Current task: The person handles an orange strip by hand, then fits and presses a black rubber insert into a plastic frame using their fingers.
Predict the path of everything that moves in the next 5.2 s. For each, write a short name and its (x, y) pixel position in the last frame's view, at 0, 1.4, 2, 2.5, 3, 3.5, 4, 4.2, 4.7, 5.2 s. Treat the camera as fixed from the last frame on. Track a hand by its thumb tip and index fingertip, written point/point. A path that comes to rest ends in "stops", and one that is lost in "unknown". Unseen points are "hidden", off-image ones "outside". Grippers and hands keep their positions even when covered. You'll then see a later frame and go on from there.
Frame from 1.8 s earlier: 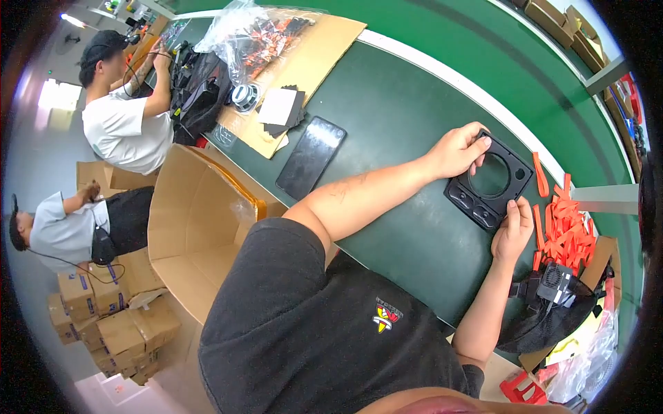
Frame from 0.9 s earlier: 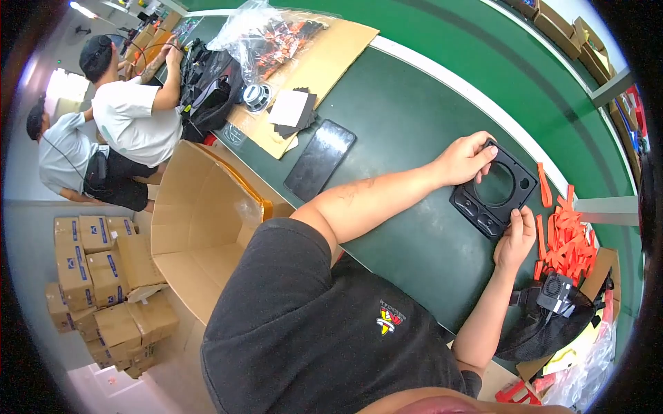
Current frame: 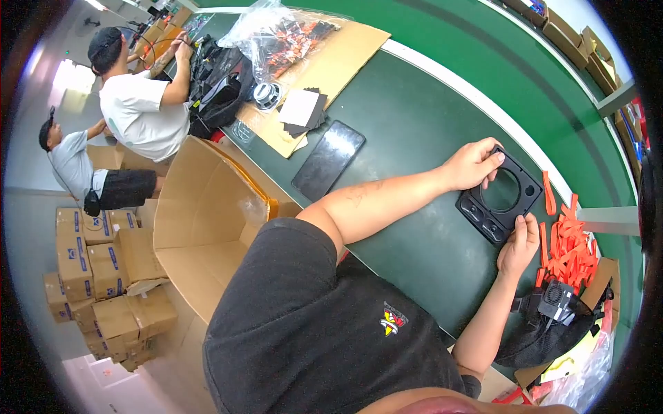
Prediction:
right hand: (519, 218)/(519, 212) (521, 218)/(520, 211) (520, 218)/(519, 211) (520, 218)/(518, 211) (516, 219)/(519, 213) (516, 217)/(518, 211) (515, 216)/(514, 213) (519, 216)/(515, 220) (501, 212)/(507, 212) (506, 228)/(512, 227)

